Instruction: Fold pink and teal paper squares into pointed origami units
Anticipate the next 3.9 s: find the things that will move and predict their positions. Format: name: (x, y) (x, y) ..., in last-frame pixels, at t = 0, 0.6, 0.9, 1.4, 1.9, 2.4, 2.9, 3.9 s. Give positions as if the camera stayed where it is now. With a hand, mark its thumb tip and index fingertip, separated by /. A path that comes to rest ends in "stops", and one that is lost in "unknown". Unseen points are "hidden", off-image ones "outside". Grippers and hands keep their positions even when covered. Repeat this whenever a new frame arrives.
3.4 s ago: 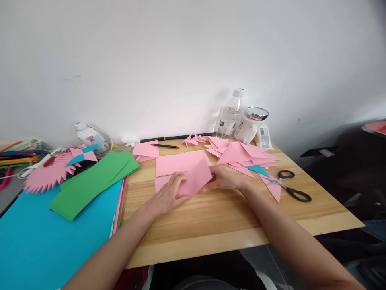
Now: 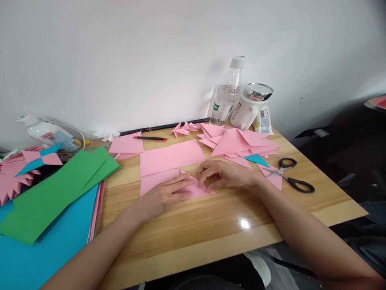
right hand: (227, 189)/(219, 190) (226, 188)/(220, 190) (225, 188)/(219, 190) (226, 192)/(223, 190) (226, 192)/(224, 190) (226, 192)/(224, 190) (226, 191)/(224, 190) (236, 189)/(237, 193)

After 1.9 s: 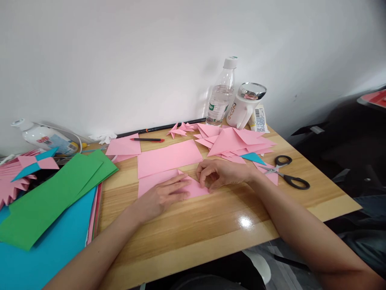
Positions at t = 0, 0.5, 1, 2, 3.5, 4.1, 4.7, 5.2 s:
left hand: (195, 198)/(207, 196) (196, 198)/(207, 197) (198, 198)/(207, 196) (201, 198)/(207, 199) (199, 197)/(207, 198) (199, 200)/(206, 198) (168, 173)/(167, 173) (175, 174)/(171, 170)
right hand: (224, 192)/(221, 190) (224, 191)/(221, 189) (224, 191)/(222, 190) (234, 188)/(234, 193) (229, 188)/(233, 194) (205, 177)/(207, 182) (214, 186)/(214, 184) (214, 188)/(201, 190)

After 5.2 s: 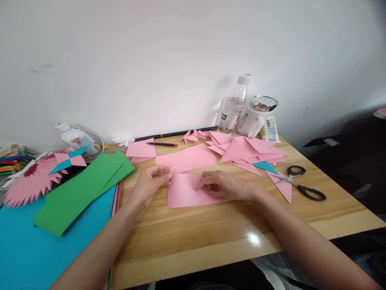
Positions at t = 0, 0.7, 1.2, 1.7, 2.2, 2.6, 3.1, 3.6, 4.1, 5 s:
pink paper sheet: (194, 190) (196, 193) (199, 192) (199, 196) (200, 196) (200, 196) (197, 197) (196, 199) (194, 196) (193, 191)
left hand: (193, 174)/(188, 171) (192, 170)/(193, 172) (196, 170)/(197, 172) (204, 182)/(204, 184) (210, 199)/(212, 188) (208, 189)/(212, 180) (207, 195)/(211, 179) (207, 197)/(213, 178) (204, 204)/(213, 189) (195, 197)/(206, 188)
right hand: (228, 190)/(215, 192) (222, 193)/(214, 192) (222, 194)/(213, 192) (223, 194)/(215, 186) (224, 194)/(217, 187) (222, 193)/(220, 190) (223, 193)/(218, 193) (217, 198)/(206, 197) (215, 196)/(210, 197) (215, 190)/(212, 193)

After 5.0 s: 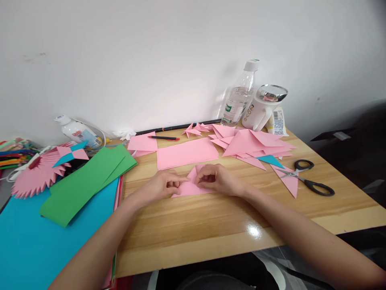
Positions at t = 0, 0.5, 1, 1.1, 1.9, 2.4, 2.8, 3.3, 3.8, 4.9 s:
left hand: (196, 190)/(207, 182) (196, 192)/(205, 185) (195, 193)/(206, 184) (195, 194)/(206, 185) (197, 194)/(206, 186) (196, 194)/(205, 190) (196, 192)/(203, 198) (202, 192)/(185, 194) (200, 192)/(185, 196) (199, 187)/(202, 189)

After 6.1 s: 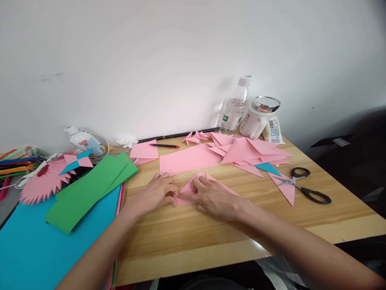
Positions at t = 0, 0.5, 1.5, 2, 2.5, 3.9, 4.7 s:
pink paper sheet: (195, 190) (195, 193) (204, 193) (217, 171) (251, 155) stops
pink paper sheet: (190, 160) (190, 160) (190, 160) (190, 160) (185, 163) (187, 164) (203, 194)
left hand: (195, 201)/(189, 202) (194, 200)/(187, 204) (194, 201)/(191, 198) (187, 174)/(192, 166) (182, 177)/(184, 182) (190, 177)/(193, 178) (193, 206)/(192, 207)
right hand: (212, 202)/(194, 194) (210, 193)/(202, 187) (224, 185)/(220, 173) (239, 157)/(232, 154) (261, 139)/(259, 130) (251, 139)/(230, 146) (239, 179)/(234, 171)

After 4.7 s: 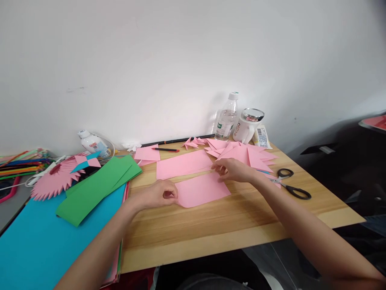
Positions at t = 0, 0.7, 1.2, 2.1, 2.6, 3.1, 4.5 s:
pink paper sheet: (202, 189) (193, 192) (190, 180) (181, 176) (167, 166) (169, 168) (159, 161)
black-handled scissors: (281, 183) (281, 183) (281, 183) (281, 183) (281, 180) hidden (197, 178)
left hand: (193, 201)/(193, 202) (203, 188)/(201, 189) (187, 169)/(180, 161) (197, 176)/(195, 170) (192, 176)/(190, 171) (194, 178)/(192, 173) (181, 167)/(177, 167)
right hand: (234, 178)/(230, 171) (229, 184)/(229, 179) (228, 175)/(232, 176) (216, 185)/(212, 181) (306, 188)/(296, 176) unknown

